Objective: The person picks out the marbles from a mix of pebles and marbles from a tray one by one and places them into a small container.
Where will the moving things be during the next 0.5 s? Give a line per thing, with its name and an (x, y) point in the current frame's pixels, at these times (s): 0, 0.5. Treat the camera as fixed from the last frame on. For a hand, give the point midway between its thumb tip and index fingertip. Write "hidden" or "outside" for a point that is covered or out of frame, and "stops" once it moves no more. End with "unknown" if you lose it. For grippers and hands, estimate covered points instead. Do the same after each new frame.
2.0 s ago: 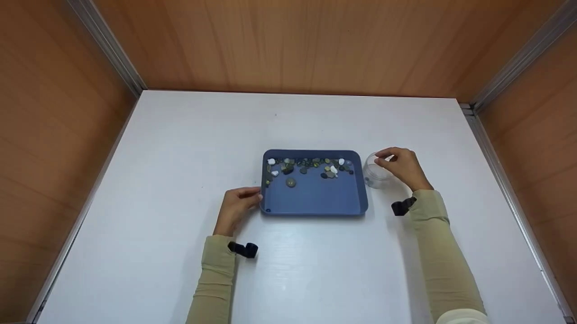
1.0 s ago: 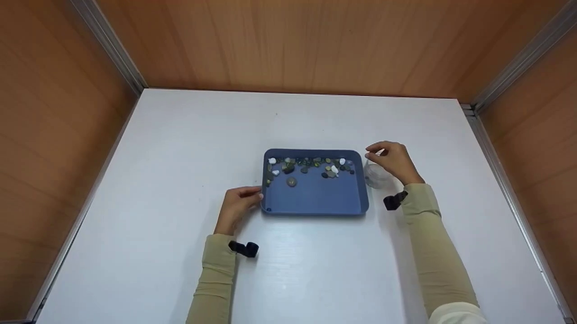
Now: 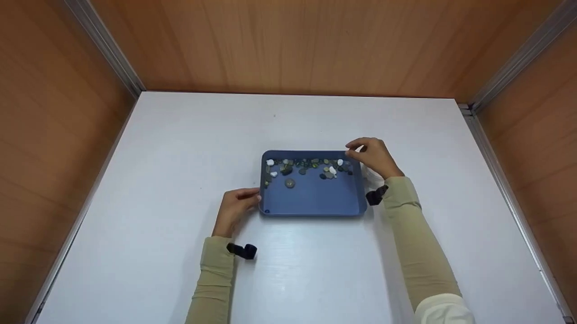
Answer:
right hand: (342, 151) (328, 153)

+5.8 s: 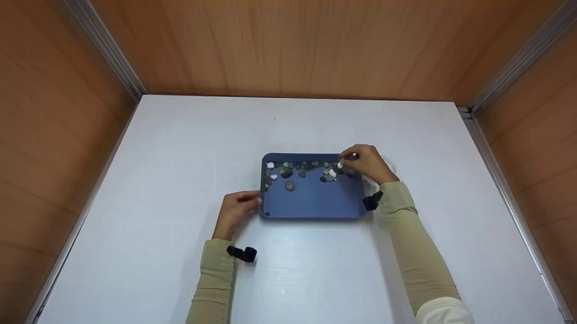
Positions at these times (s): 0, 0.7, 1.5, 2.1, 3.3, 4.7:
yellowish glass marble: (342, 160) (356, 159) (370, 159) (375, 159) hidden hidden
right hand: (337, 160) (350, 159) (365, 159) (370, 160) (369, 161) (341, 158)

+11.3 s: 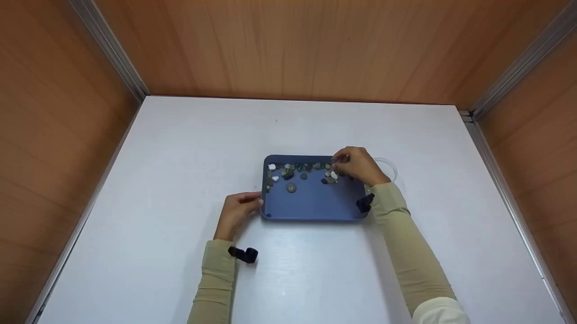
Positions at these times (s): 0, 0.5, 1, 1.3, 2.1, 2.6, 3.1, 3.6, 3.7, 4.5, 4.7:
blue and white glass marble: (334, 162) (343, 161) (358, 162) (367, 163) (378, 165) (380, 166) hidden hidden hidden hidden hidden
right hand: (329, 164) (339, 163) (353, 163) (362, 165) (374, 167) (376, 167) (376, 166) (374, 166) (373, 166) (362, 162) (358, 161)

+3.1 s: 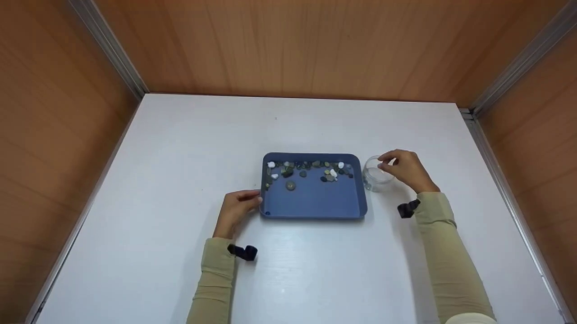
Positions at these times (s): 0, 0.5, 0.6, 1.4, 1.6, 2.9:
right hand: (375, 164) (373, 164) (373, 163) (362, 159) (357, 158) (330, 159)

